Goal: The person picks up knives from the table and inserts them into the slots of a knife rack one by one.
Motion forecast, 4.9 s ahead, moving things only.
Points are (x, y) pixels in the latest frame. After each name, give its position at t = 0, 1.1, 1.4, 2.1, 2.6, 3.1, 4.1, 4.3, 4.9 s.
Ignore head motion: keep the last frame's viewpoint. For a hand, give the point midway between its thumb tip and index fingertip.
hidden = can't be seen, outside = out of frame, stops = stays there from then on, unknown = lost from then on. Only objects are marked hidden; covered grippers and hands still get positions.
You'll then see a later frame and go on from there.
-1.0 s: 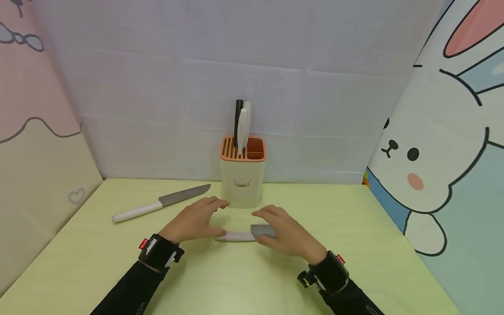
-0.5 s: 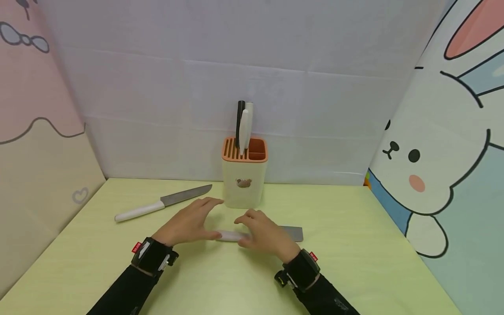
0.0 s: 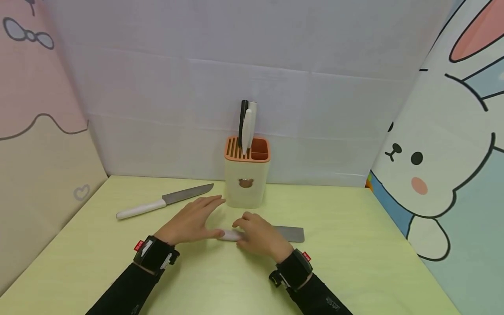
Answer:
white-handled knife with rectangular blade: (259, 234) (260, 234) (261, 230) (264, 215) (266, 202) (266, 195) (262, 196) stops
left hand: (223, 216) (223, 217) (223, 216) (224, 215) (225, 216) (228, 212) (232, 200) (234, 196) (249, 171)
right hand: (235, 235) (235, 236) (240, 229) (249, 209) (255, 195) (263, 185) stops

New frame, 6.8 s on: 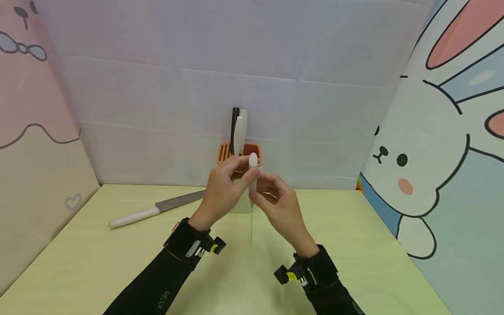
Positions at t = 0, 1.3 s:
white-handled knife with rectangular blade: (252, 198) (232, 153)
left hand: (257, 167) (235, 117)
right hand: (252, 186) (260, 197)

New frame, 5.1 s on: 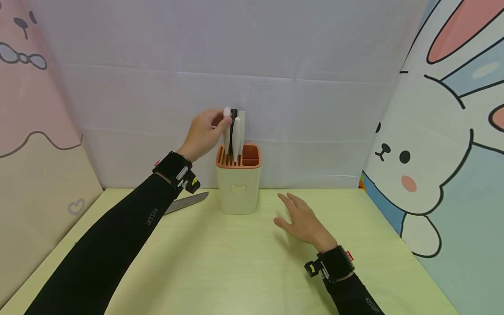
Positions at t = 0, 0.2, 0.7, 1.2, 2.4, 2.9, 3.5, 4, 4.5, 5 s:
white-handled knife with pointed blade: (167, 208) (167, 208) (167, 208) (167, 208) (167, 208) (167, 208) (163, 211) (163, 212) (162, 221) (170, 230)
left hand: (230, 118) (230, 121) (230, 125) (230, 128) (179, 183) (159, 211) (150, 220) (149, 222) (147, 232) (154, 242)

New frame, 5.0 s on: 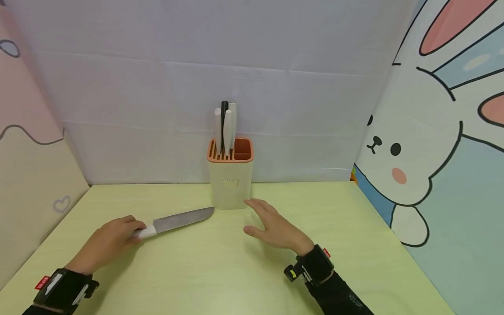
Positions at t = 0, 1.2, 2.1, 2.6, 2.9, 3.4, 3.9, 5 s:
white-handled knife with pointed blade: (158, 226) (202, 224) (241, 222) (249, 225) stops
left hand: (143, 238) (186, 233) (226, 230) (235, 232) (235, 233) (235, 234) (231, 216) (208, 194)

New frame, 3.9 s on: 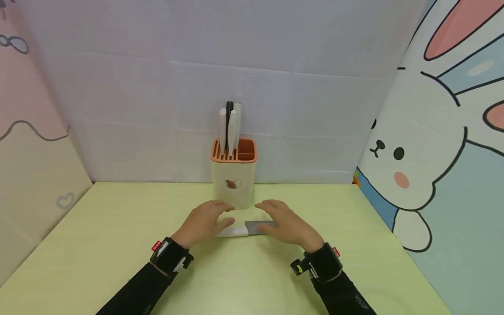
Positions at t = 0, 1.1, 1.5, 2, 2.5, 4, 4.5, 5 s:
white-handled knife with pointed blade: (250, 228) (250, 228) (249, 229) (250, 230) (253, 227) (256, 199) (252, 194) (250, 196)
left hand: (234, 216) (211, 193) (211, 196) (210, 195) (209, 193) (211, 194) (214, 194) (219, 195)
right hand: (256, 216) (226, 232) (226, 233) (228, 234) (233, 226) (243, 187) (246, 180) (248, 177)

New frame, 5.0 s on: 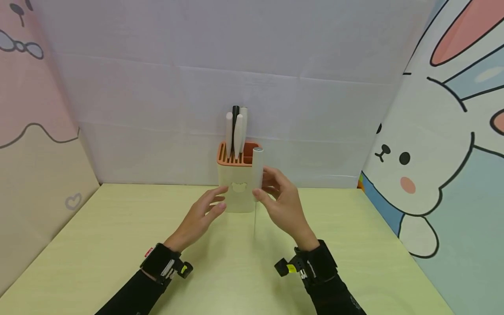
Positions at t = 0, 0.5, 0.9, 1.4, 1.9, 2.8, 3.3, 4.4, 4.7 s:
white-handled knife with pointed blade: (256, 198) (253, 199) (253, 200) (253, 201) (252, 200) (251, 199) (251, 197) (231, 153) (227, 137)
left hand: (225, 197) (228, 191) (236, 171) (250, 161) (256, 162) (258, 163) (257, 161) (237, 103) (232, 82)
right hand: (254, 179) (252, 180) (252, 180) (251, 181) (250, 182) (250, 182) (250, 184) (268, 197) (273, 196)

